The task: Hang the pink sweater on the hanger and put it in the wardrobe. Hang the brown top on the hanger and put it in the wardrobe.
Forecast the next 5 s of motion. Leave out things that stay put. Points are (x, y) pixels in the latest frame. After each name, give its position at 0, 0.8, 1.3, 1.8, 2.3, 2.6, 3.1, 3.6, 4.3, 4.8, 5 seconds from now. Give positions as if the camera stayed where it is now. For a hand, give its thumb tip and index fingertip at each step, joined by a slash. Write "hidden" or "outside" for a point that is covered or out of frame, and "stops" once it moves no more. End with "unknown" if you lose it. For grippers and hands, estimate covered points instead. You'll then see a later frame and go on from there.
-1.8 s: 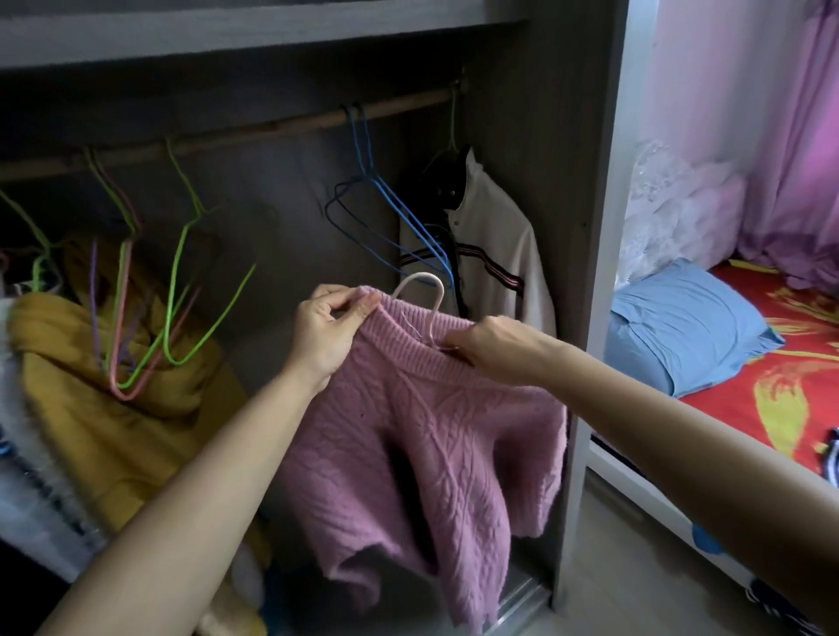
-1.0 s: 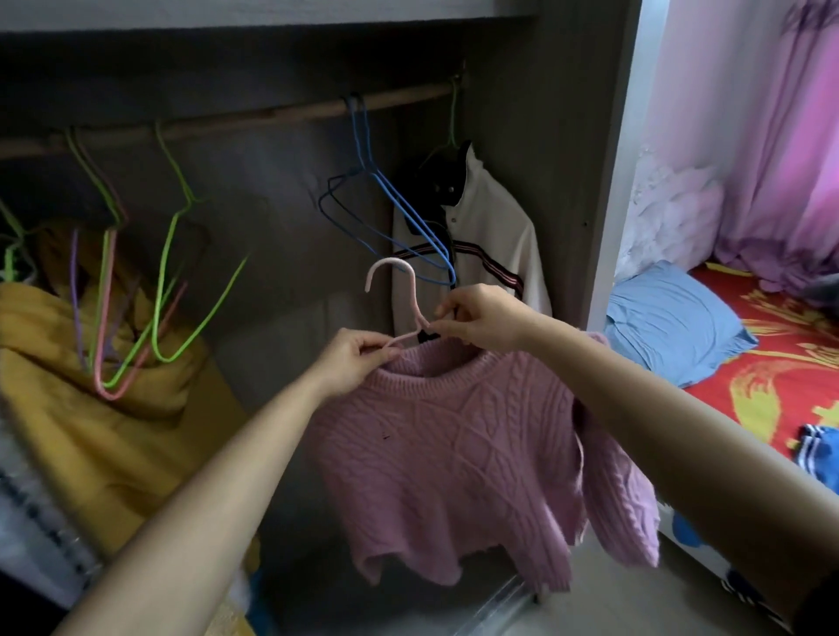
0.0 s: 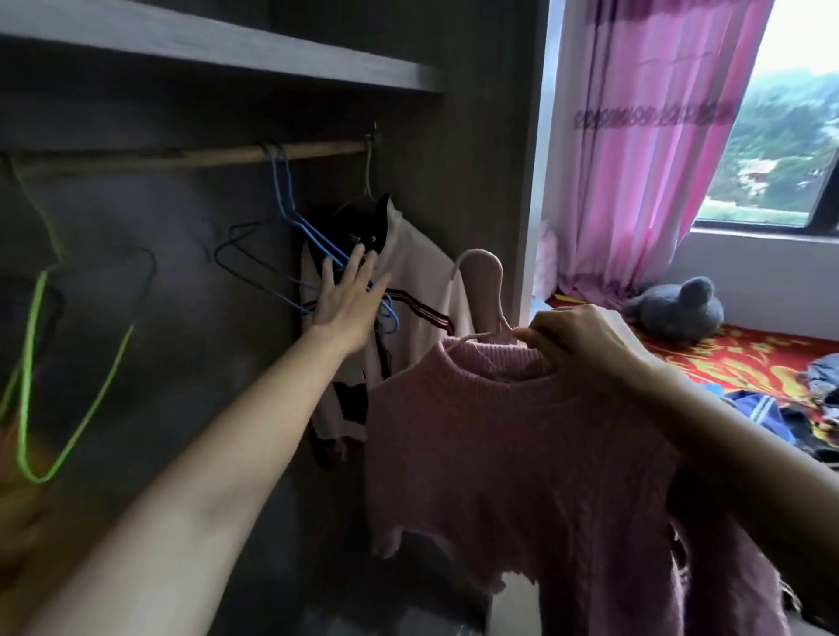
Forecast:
pink knit sweater: (537, 472) (391, 327) (385, 344) (384, 360) (374, 340) (374, 340) (374, 340) hidden hidden hidden hidden
light pink hanger: (503, 328) (353, 168) (349, 198) (351, 201) (351, 201) (351, 201) hidden hidden hidden hidden hidden
blue wire hanger: (302, 256) (301, 311) (291, 318) (314, 287) (313, 272) (313, 272) hidden hidden hidden hidden hidden
blue wire hanger: (319, 249) (309, 284) (304, 301) (340, 279) (328, 263) (328, 263) hidden hidden hidden hidden hidden
left hand: (363, 313)/(385, 266) (285, 201)/(272, 134) (282, 205)/(267, 137) (298, 196)/(276, 153) (374, 382)/(349, 340) (473, 482)/(444, 433) outside outside outside/(815, 439) (798, 488)/(773, 477) (795, 506)/(767, 486)
right hand: (518, 330)/(545, 341) (365, 168)/(370, 171) (353, 209)/(354, 215) (391, 220)/(398, 200) (460, 381)/(471, 343) (576, 487)/(584, 438) outside outside outside outside outside/(833, 490)

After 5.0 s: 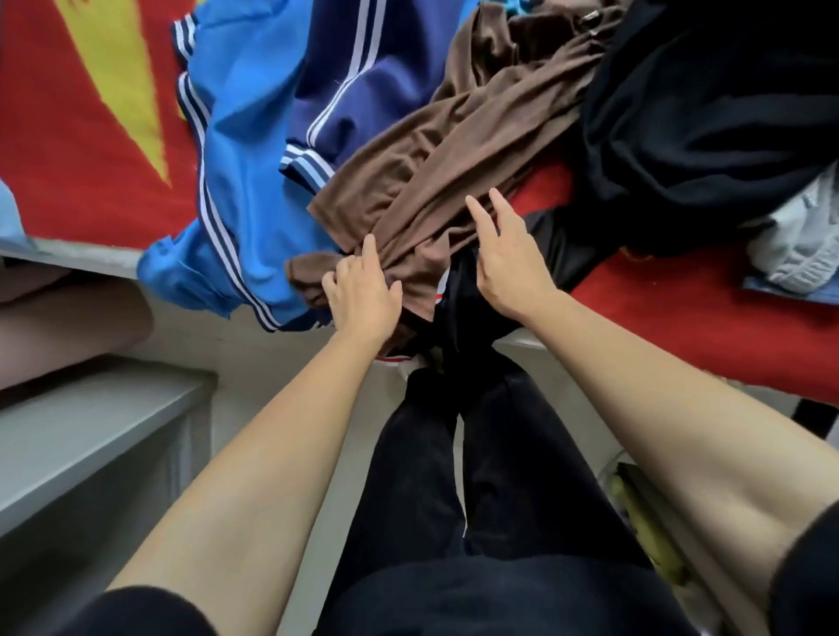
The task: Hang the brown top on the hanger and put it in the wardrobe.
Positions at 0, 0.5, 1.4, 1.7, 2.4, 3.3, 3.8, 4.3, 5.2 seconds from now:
brown long-sleeved top: (439, 164) (435, 176) outside outside hidden outside outside outside outside
left hand: (396, 278)/(367, 237) (238, 265)/(245, 259) outside unknown
right hand: (490, 260)/(480, 200) (447, 256)/(457, 259) unknown

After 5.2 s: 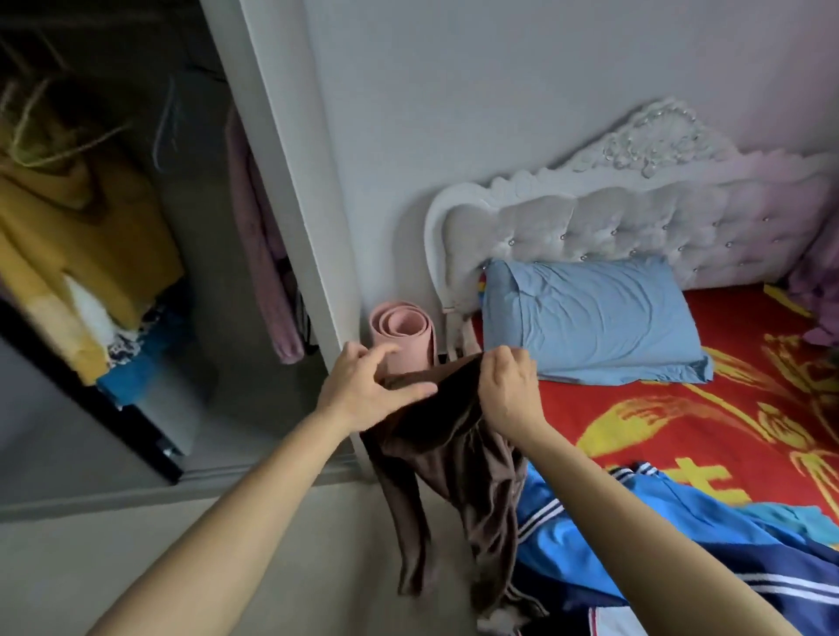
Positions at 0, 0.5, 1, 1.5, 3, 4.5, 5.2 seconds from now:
brown long-sleeved top: (452, 452) (256, 395) (153, 374) (113, 327) (62, 258) (81, 260) (108, 272)
blue wire hanger: (166, 121) (166, 121) (166, 121) (166, 121) (152, 106) (143, 169) (111, 211)
left hand: (430, 384)/(401, 349) (176, 346)/(169, 345) (86, 309)/(93, 303) (71, 266)/(84, 258) (48, 165)/(47, 170) (67, 166)/(76, 173) (102, 181)/(103, 197)
right hand: (495, 365)/(490, 372) (329, 311)/(332, 311) (153, 301)/(167, 326) (106, 299)/(105, 283) (171, 133)/(177, 123) (153, 158)/(157, 164) (112, 189)/(131, 211)

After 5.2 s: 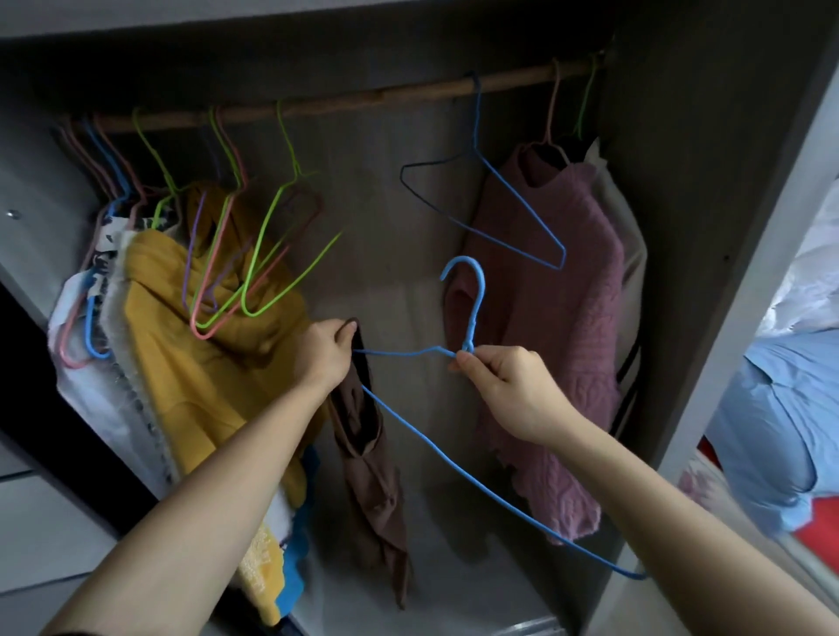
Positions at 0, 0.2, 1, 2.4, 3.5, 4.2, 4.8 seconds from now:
brown long-sleeved top: (371, 466) (393, 469) (386, 394) (401, 420) (381, 458) (430, 472) (394, 491)
blue wire hanger: (472, 393) (462, 413) (473, 371) (461, 332) (377, 332) (437, 353) (370, 372)
left hand: (349, 323)/(347, 344) (381, 317)/(382, 332) (379, 318)/(386, 297) (430, 303)/(400, 321) (324, 336)/(318, 326) (427, 322)/(390, 372) (361, 348)/(352, 361)
right hand: (460, 353)/(472, 381) (439, 353)/(438, 382) (461, 311)/(448, 334) (450, 456)/(468, 441) (514, 429)/(498, 405) (531, 448)/(515, 442) (555, 440)/(545, 422)

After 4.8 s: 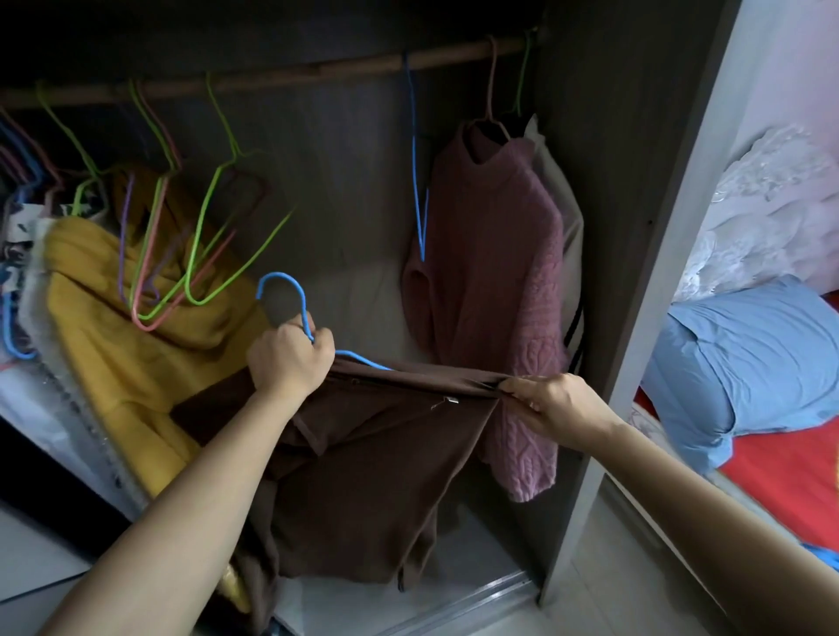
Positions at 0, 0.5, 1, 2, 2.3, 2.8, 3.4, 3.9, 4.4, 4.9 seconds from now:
brown long-sleeved top: (361, 466) (396, 453) (428, 450) (481, 423) (491, 459) (425, 457) (436, 467) (442, 470) (432, 458) (419, 442)
blue wire hanger: (328, 351) (382, 343) (414, 325) (468, 319) (490, 355) (488, 337) (467, 345) (445, 323) (406, 332) (418, 314)
left hand: (317, 329)/(309, 344) (401, 333)/(357, 347) (339, 326)/(331, 336) (402, 366)/(396, 357) (341, 333)/(344, 330) (325, 314)/(320, 317) (354, 336)/(356, 357) (393, 379)/(393, 358) (368, 356)/(382, 343) (361, 357)/(358, 345)
right hand: (510, 402)/(500, 386) (448, 389)/(435, 358) (452, 332)/(451, 332) (477, 336)/(492, 357) (495, 366)/(536, 394) (464, 335)/(497, 368) (443, 344)/(484, 376) (421, 320)/(458, 370) (488, 357)/(483, 370) (465, 323)/(462, 329)

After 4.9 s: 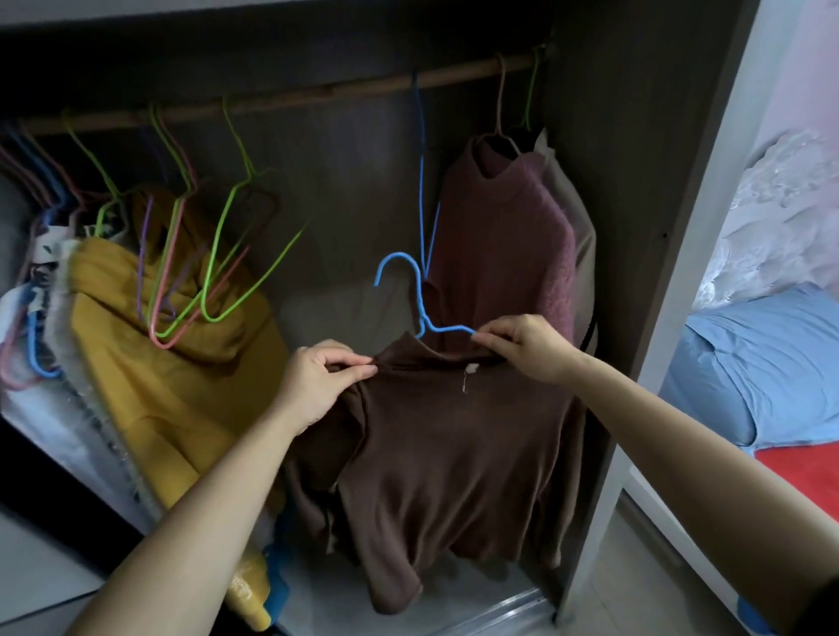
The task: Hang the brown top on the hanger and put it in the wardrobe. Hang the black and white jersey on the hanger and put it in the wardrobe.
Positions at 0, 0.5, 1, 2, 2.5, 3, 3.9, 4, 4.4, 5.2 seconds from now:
brown long-sleeved top: (433, 459) (431, 482) (423, 486) (361, 481) (480, 460) (536, 323) (473, 297) (462, 328) stops
blue wire hanger: (430, 329) (391, 368) (394, 377) (346, 319) (427, 287) (509, 156) (461, 136) (459, 139) (459, 139) hidden
blue wire hanger: (426, 212) (426, 212) (426, 212) (426, 212) (426, 212) (417, 225) (408, 220) (390, 223) (353, 213) hidden
left hand: (373, 372)/(371, 361) (402, 340)/(407, 362) (423, 395)/(421, 396) (366, 317)/(346, 309) (415, 216)/(428, 248) (428, 143)/(416, 73) (397, 114)/(386, 78) (396, 123)/(381, 80) (478, 226)/(466, 187) outside
right hand: (477, 338)/(474, 344) (438, 370)/(436, 368) (477, 336)/(470, 332) (440, 346)/(441, 328) (519, 322)/(522, 332) (561, 185)/(568, 195) (478, 170)/(495, 176) (473, 178)/(496, 183) (564, 307)/(587, 292) unknown

